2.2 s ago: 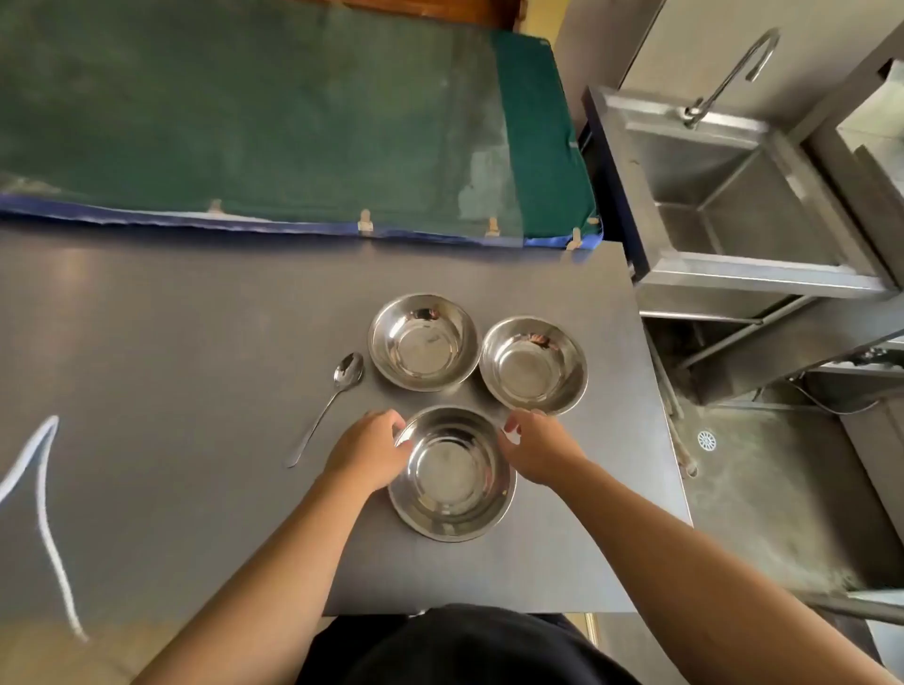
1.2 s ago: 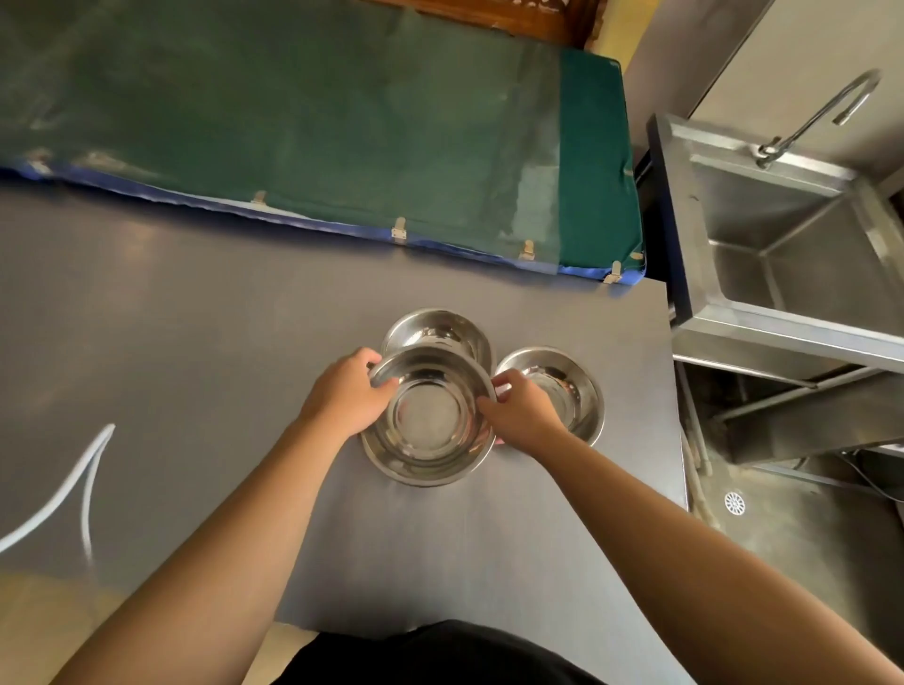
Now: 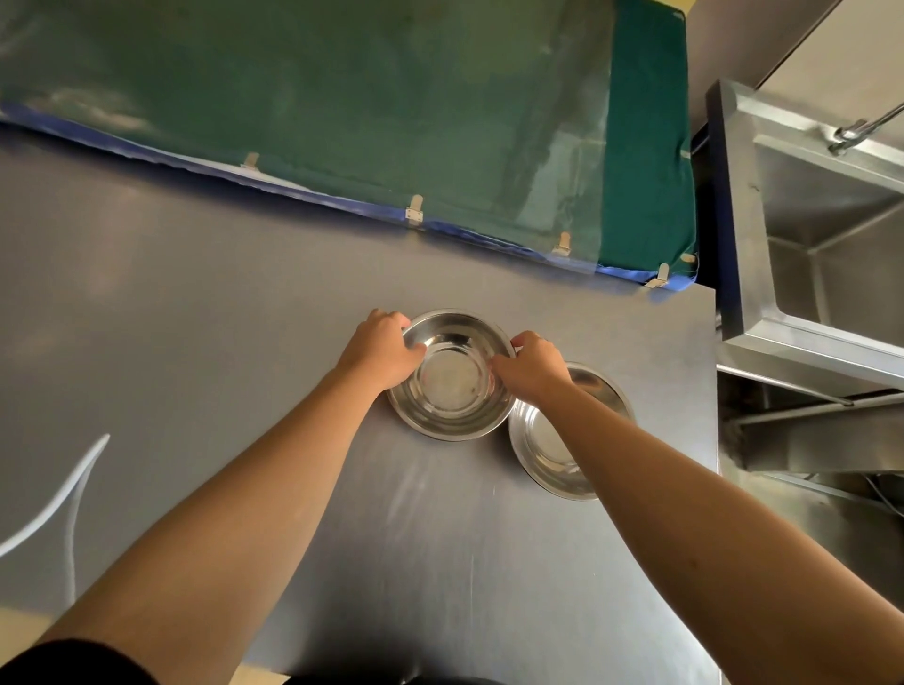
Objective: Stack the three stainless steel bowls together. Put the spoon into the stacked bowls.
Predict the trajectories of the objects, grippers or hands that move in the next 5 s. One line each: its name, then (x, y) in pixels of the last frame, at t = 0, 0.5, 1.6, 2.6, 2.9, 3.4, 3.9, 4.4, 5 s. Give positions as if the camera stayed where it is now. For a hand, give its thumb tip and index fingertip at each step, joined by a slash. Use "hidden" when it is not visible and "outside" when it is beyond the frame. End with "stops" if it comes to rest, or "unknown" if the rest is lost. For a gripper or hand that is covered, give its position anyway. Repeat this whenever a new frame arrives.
stainless steel bowl: (452, 376) (444, 380) (583, 434) (553, 431) (520, 433) (497, 435) (484, 436) stops
metal spoon: (327, 423) (327, 423) (327, 423) (327, 423) (336, 409) (334, 413) (379, 395) (474, 425) (480, 443)
left hand: (423, 346)/(408, 339) (418, 353)/(400, 331) (557, 407)/(542, 379) (444, 414)/(434, 379) (341, 428)/(329, 412) (316, 427)/(312, 429) (355, 415)/(351, 421) (443, 445)/(444, 441) (456, 454)/(452, 455)
right hand: (500, 359)/(509, 356) (494, 357)/(501, 349) (639, 430)/(640, 406) (611, 422)/(614, 407) (581, 429)/(583, 410) (563, 447)/(563, 418) (546, 458)/(550, 423) stops

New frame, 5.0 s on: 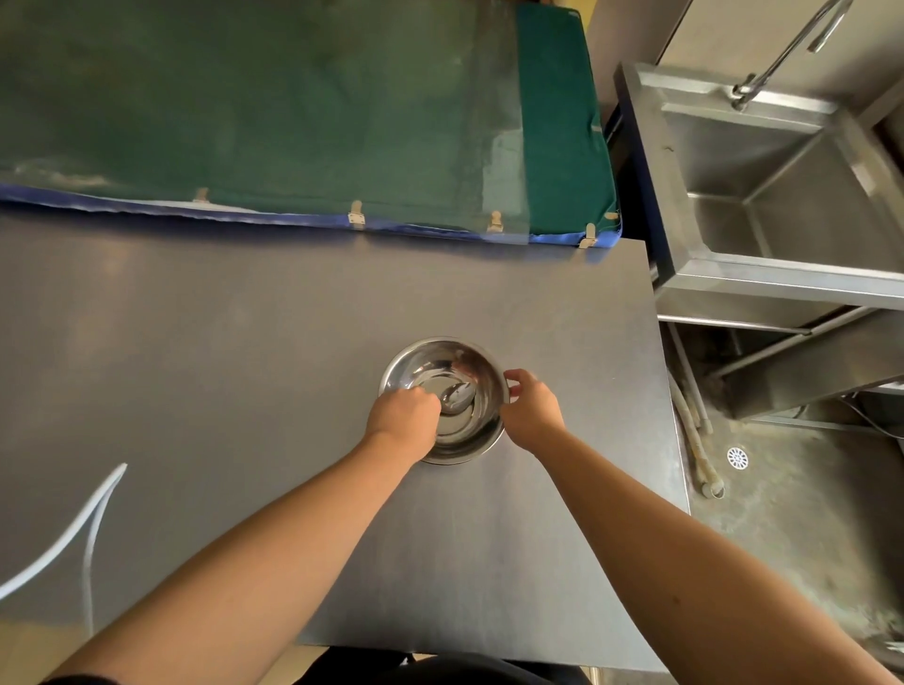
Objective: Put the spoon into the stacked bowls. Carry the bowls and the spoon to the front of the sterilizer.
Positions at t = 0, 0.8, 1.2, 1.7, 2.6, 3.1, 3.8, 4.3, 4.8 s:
stainless steel bowl: (446, 400) (444, 403) (459, 422) (641, 482) outside hidden hidden hidden hidden
metal spoon: (442, 405) (421, 421) (432, 440) (617, 502) outside hidden hidden hidden hidden
left hand: (420, 418)/(418, 421) (386, 391)/(393, 383) (397, 401)/(414, 394) (578, 431)/(606, 430) outside unknown
right hand: (504, 402)/(506, 376) (504, 415)/(503, 398) (517, 447)/(524, 426) (717, 546)/(723, 519) outside unknown

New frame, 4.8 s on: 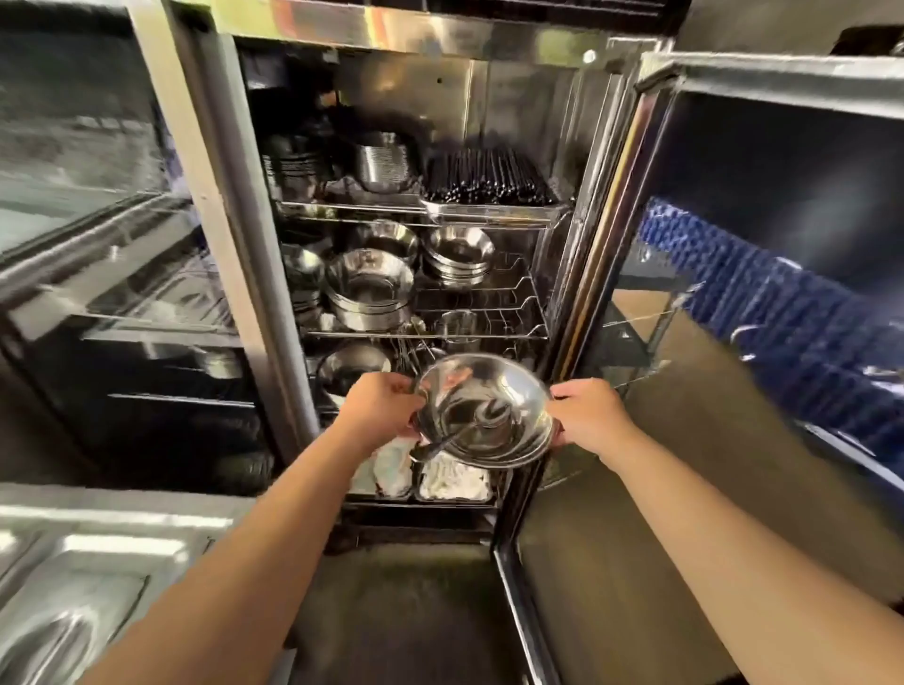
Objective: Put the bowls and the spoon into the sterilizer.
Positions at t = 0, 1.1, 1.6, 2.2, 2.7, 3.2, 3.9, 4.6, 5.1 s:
stainless steel bowl: (483, 410) (482, 300) stops
metal spoon: (462, 431) (471, 311) (482, 313) (476, 317) (470, 323) (464, 320) (445, 326) (424, 378) hidden
left hand: (417, 403)/(421, 398) (459, 282)/(452, 298) (474, 287)/(467, 303) (462, 300)/(457, 301) (428, 340)/(427, 321) (414, 356)/(412, 330) (406, 359)/(404, 333) stops
right hand: (546, 409)/(545, 401) (511, 294)/(520, 301) (519, 302)/(531, 305) (493, 306)/(491, 304) (483, 315)/(472, 308) (485, 316)/(476, 320) (449, 319)/(447, 323) (433, 381)/(432, 380) (439, 386)/(433, 389)

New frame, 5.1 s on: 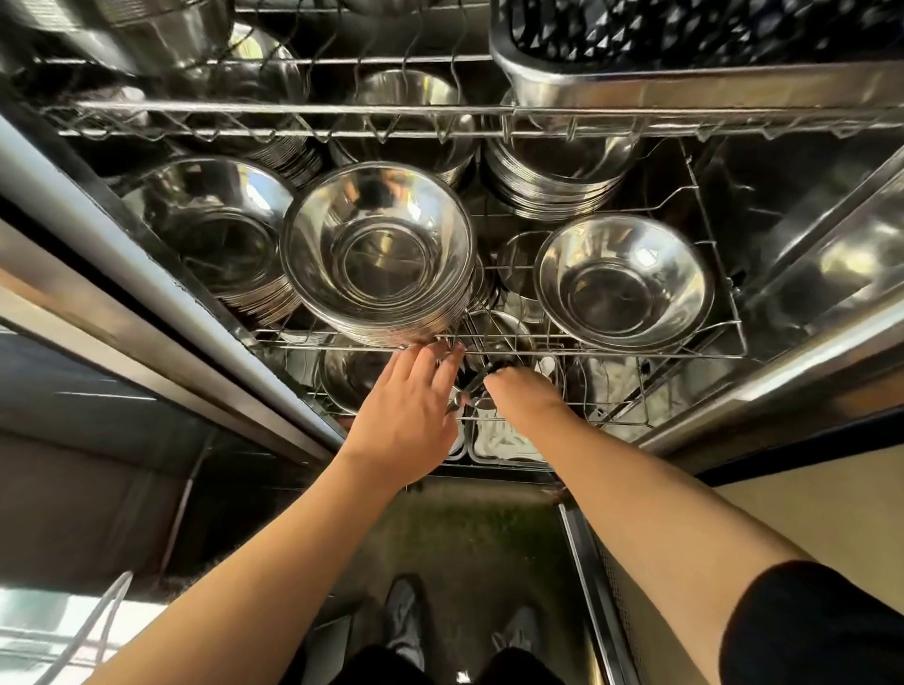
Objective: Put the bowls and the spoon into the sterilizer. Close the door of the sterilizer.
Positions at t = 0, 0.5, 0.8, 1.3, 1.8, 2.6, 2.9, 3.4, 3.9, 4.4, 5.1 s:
stainless steel bowl: (623, 281) (623, 281) (623, 281) (623, 281) (623, 281) (584, 283) (582, 283) (565, 285) stops
left hand: (457, 413)/(451, 347) (462, 415)/(454, 345) (484, 386)/(462, 350) (579, 336)/(560, 274) (605, 331)/(572, 250) (571, 350)/(528, 266) (564, 349)/(521, 267) (541, 344)/(509, 274) (544, 348)/(518, 275) (588, 404)/(563, 341) unknown
right hand: (510, 393)/(500, 396) (504, 397)/(491, 395) (514, 402)/(512, 381) (629, 347)/(653, 287) (623, 341)/(701, 259) (589, 352)/(659, 269) (582, 352)/(654, 274) (564, 350)/(636, 275) (586, 348)/(621, 290) (694, 396)/(698, 336) unknown

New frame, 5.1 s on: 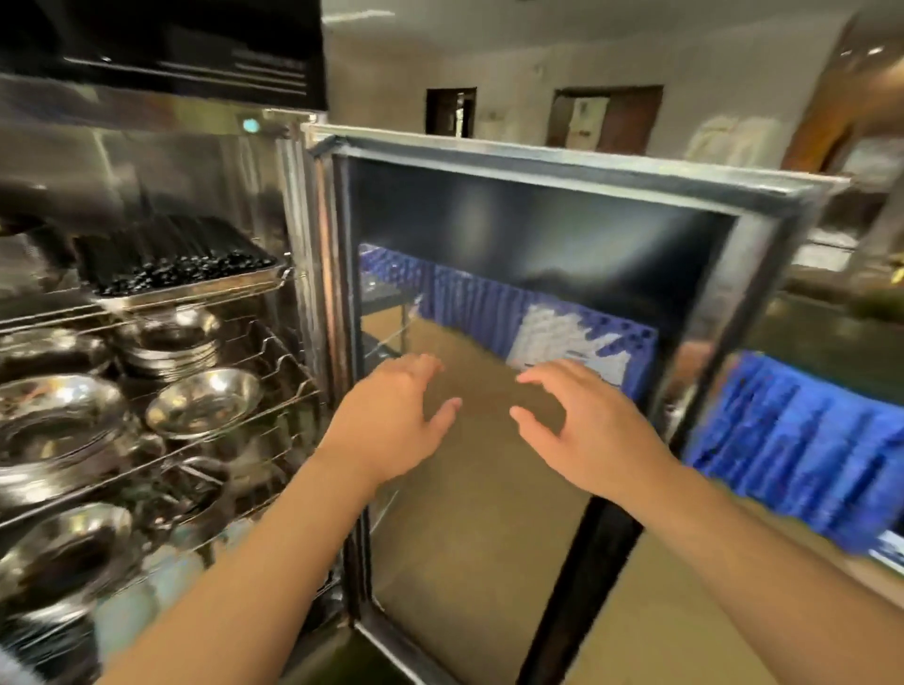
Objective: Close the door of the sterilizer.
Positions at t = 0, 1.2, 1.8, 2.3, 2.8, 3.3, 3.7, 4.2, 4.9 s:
glass sterilizer door: (516, 410) (615, 434) (616, 583) (438, 633) (165, 544) (65, 436) (114, 374) (86, 361) (95, 356)
left hand: (459, 400)/(444, 367) (739, 347)/(728, 252) (656, 452)/(606, 305) (277, 591)/(84, 498) outside outside outside outside outside
right hand: (516, 412)/(521, 382) (634, 417)/(630, 377) (580, 529)/(561, 463) outside/(360, 589) outside outside outside outside outside

